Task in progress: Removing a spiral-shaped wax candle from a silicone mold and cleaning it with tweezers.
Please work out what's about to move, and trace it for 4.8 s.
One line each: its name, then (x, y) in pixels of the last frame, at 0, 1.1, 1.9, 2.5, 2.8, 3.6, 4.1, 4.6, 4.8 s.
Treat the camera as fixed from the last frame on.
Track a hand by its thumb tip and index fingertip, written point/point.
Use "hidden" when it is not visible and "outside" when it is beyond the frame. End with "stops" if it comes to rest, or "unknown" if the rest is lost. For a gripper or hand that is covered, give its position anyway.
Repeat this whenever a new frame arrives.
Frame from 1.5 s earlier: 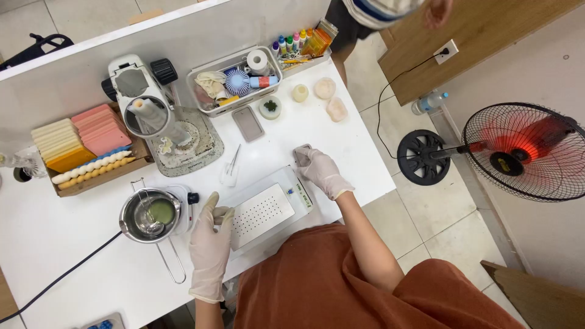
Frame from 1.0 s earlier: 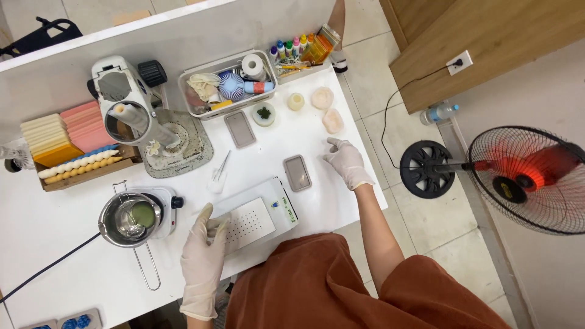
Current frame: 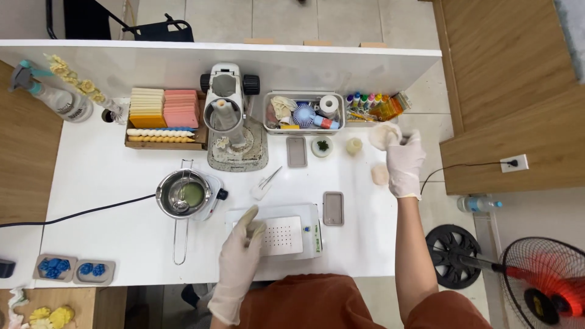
round translucent silicone mold: (384, 136) (240, 254) (252, 237) (244, 231) (248, 231) (246, 221) (213, 229) (180, 236) (196, 229)
left hand: (263, 229)/(252, 208) (245, 226)/(262, 209) (273, 227)/(274, 194) (260, 212)/(259, 205) (265, 211)/(265, 206) (261, 209)/(261, 199) (240, 211)/(236, 200) (214, 217)/(213, 205) (217, 215)/(216, 200)
right hand: (392, 134)/(397, 137) (304, 229)/(299, 229) (282, 225)/(302, 202) (270, 236)/(276, 217) (271, 235)/(280, 218) (266, 220)/(275, 220) (246, 221)/(255, 223) (227, 225)/(235, 227) (243, 217)/(247, 219)

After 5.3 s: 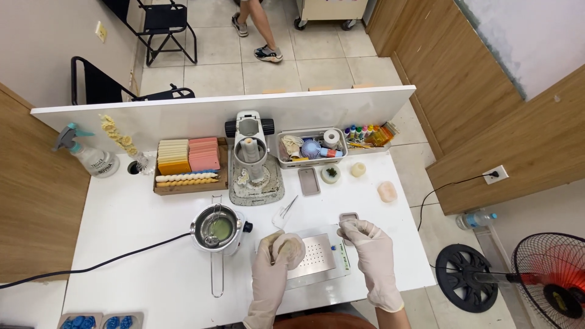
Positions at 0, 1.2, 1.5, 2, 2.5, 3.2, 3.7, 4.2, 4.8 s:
round translucent silicone mold: (289, 250) (151, 275) (151, 261) (161, 255) (248, 236) (312, 230) (315, 229) (319, 225) (324, 224)
small metal spoon: (210, 236) (198, 231) (199, 229) (205, 226) (211, 236) stops
left hand: (288, 247)/(282, 235) (146, 272)/(147, 269) (146, 257)/(147, 255) (157, 249)/(155, 246) (245, 237)/(235, 219) (311, 226)/(307, 219) (313, 222)/(309, 222) (311, 216)/(312, 220) (304, 203)/(321, 209)
right hand: (346, 226)/(344, 226) (204, 220)/(204, 215) (210, 221)/(209, 219) (214, 212)/(215, 212) (248, 231)/(249, 210) (319, 221)/(315, 216) (321, 220)/(318, 215) (325, 215)/(325, 212) (340, 212)/(326, 213)

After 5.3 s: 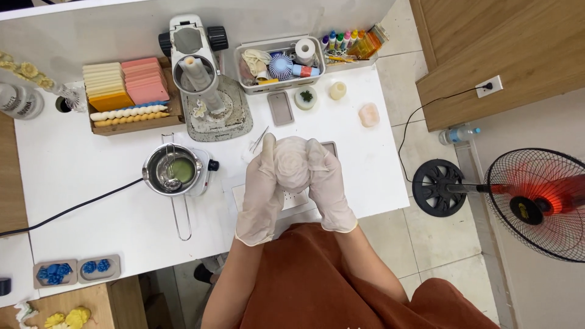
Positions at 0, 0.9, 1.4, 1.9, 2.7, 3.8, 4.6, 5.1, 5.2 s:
round translucent silicone mold: (292, 163) (282, 168) (263, 163) (245, 163) (222, 164) (151, 179) (137, 182) (154, 169) (159, 169)
left hand: (266, 138)/(292, 144) (276, 155)/(289, 167) (262, 153)/(256, 167) (227, 153)/(246, 160) (208, 158)/(232, 164) (141, 170)/(153, 175) (126, 175)/(131, 188) (153, 165)/(156, 172) (156, 163)/(161, 169)
right hand: (313, 149)/(298, 147) (294, 154)/(306, 146) (267, 186)/(264, 170) (258, 179)/(263, 156) (238, 179)/(241, 157) (166, 169)/(169, 172) (189, 167)/(194, 163) (161, 176)/(158, 167) (169, 173)/(167, 160)

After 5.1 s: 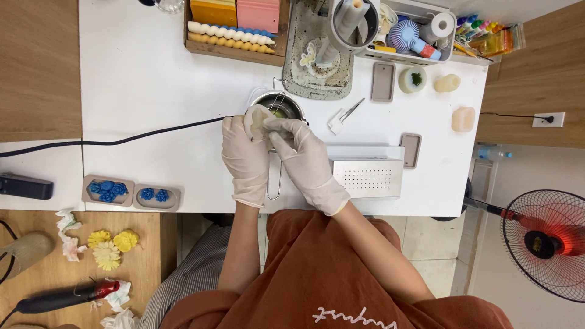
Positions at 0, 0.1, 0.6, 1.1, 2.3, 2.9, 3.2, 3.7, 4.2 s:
round translucent silicone mold: (259, 122) (264, 123) (269, 131) (282, 133) (283, 133) (236, 138) (267, 131) (286, 136) (293, 138)
left hand: (257, 115)/(250, 121) (262, 115)/(257, 120) (257, 119)/(277, 122) (269, 124)/(290, 135) (272, 120)/(293, 130) (234, 130)/(231, 147) (268, 125)/(256, 135) (275, 124)/(287, 124) (280, 125)/(302, 139)
right hand: (273, 136)/(270, 124) (282, 136)/(281, 118) (294, 143)/(297, 125) (311, 150)/(311, 140) (315, 138)/(314, 131) (289, 120)/(295, 123) (281, 135)/(283, 119) (309, 132)/(301, 126) (321, 142)/(317, 133)

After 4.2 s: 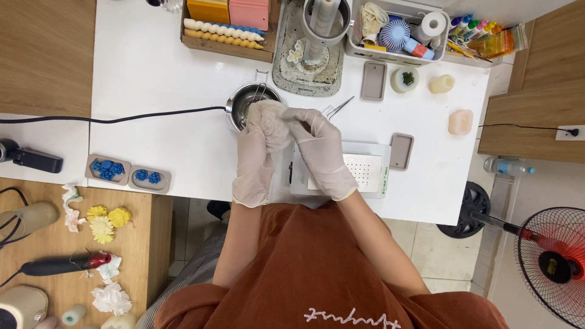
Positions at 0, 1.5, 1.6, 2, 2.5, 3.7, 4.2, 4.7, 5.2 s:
round translucent silicone mold: (270, 124) (333, 163) (334, 167) (339, 167) (332, 157) stops
left hand: (253, 108)/(274, 123) (338, 159)/(332, 155) (338, 164)/(332, 158) (364, 176)/(350, 159) (424, 218)/(416, 212) (229, 30)/(210, 22) (203, 120)/(205, 124) (251, 136)/(263, 153) (255, 145)/(251, 163)
right hand: (289, 124)/(285, 116) (357, 174)/(354, 167) (355, 178)/(351, 172) (445, 160)/(410, 135) (460, 131)/(459, 109) (219, 185)/(226, 182) (288, 102)/(293, 90) (257, 81)/(263, 73) (277, 71)/(284, 62)

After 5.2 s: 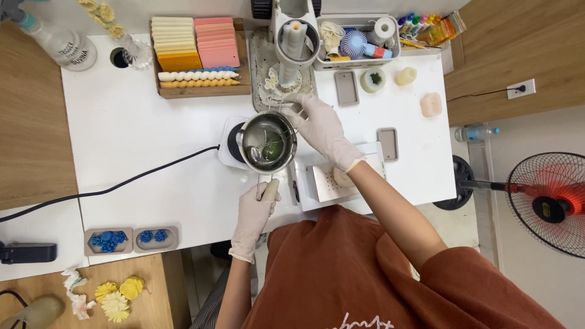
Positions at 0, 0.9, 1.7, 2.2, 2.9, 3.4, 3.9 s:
round translucent silicone mold: (344, 175) (349, 175) (367, 166) (405, 108) stops
small pale yellow cylindrical mold: (405, 76) (405, 76) (405, 76) (405, 76) (405, 76) (440, 75) (417, 149)
steel melting pot with wire handle: (268, 143) (256, 147) (263, 138) stops
left hand: (277, 183)/(277, 202) (270, 176)/(275, 189) (277, 173)/(273, 179) unknown
right hand: (284, 113)/(287, 103) (355, 197)/(368, 153) (366, 184)/(372, 151) (396, 118)/(410, 98) (406, 92)/(425, 65) (430, 84)/(451, 61) (403, 162)/(410, 133)

